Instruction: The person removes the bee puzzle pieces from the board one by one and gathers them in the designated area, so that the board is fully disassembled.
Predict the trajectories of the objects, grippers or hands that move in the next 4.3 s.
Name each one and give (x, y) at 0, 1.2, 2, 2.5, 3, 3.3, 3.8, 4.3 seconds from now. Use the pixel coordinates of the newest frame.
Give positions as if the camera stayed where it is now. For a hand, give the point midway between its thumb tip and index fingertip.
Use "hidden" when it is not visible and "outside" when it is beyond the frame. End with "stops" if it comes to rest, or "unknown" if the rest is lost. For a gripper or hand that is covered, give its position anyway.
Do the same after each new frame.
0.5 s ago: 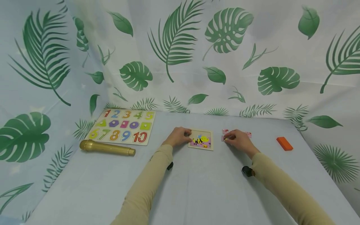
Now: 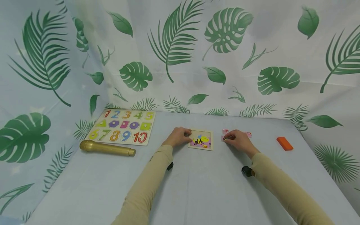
yellow and black striped bee body puzzle piece: (200, 139) (199, 139) (199, 138) (199, 138) (200, 138) (201, 138) (201, 139) (208, 138)
right hand: (230, 139) (204, 137) (204, 137) (204, 137) (204, 137) (205, 137) (205, 138) (214, 136)

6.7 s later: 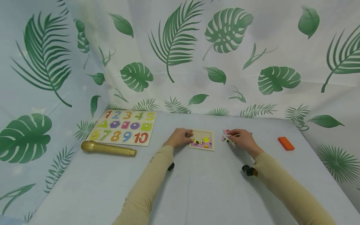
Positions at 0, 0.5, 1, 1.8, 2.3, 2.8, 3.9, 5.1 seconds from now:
yellow bee head puzzle piece: (206, 139) (206, 139) (205, 139) (206, 139) (206, 139) (207, 139) (206, 139) (243, 139)
right hand: (233, 136) (213, 137) (212, 139) (212, 139) (211, 139) (212, 139) (211, 139) (249, 139)

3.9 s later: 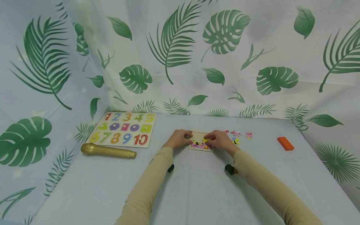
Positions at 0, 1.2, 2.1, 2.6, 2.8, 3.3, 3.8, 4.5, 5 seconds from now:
yellow bee head puzzle piece: (206, 140) (243, 139) (247, 142) stops
right hand: (210, 140) (248, 139) (252, 143) (252, 143) (252, 143) (233, 136) (203, 141) (199, 143) (199, 143)

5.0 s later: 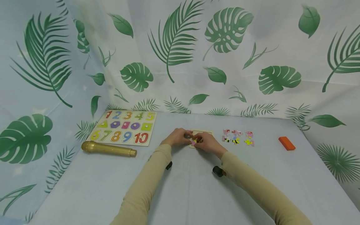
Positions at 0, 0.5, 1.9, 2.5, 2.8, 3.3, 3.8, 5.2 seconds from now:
pink corner puzzle piece: (193, 142) (194, 142) (194, 143) (193, 143) (194, 143) (217, 144) (226, 147) (225, 147)
right hand: (200, 142) (200, 142) (198, 143) (198, 142) (199, 142) (221, 143) (229, 147) (229, 147)

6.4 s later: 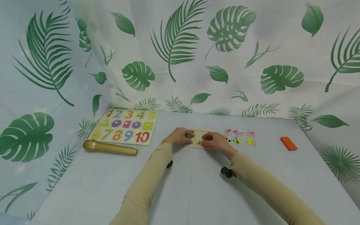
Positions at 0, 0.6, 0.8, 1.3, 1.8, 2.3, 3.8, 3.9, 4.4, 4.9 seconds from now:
pink puzzle piece with bee belly and legs: (201, 144) (201, 143) (201, 143) (202, 142) (202, 143) (201, 142) (201, 142) (202, 142) (231, 143) (238, 148)
right hand: (208, 139) (207, 143) (207, 143) (207, 143) (207, 143) (206, 143) (207, 141) (208, 140) (237, 144) (243, 148)

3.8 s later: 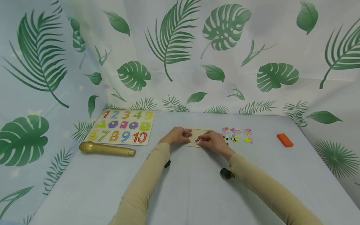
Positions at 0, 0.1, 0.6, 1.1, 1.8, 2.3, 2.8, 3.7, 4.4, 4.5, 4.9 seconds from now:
pink puzzle piece with bee belly and legs: (199, 141) (200, 141) (229, 141) (235, 146) (236, 147) hidden hidden (238, 147) stops
right hand: (205, 140) (206, 139) (234, 142) (240, 146) (240, 146) (238, 144) (215, 140) (210, 143) stops

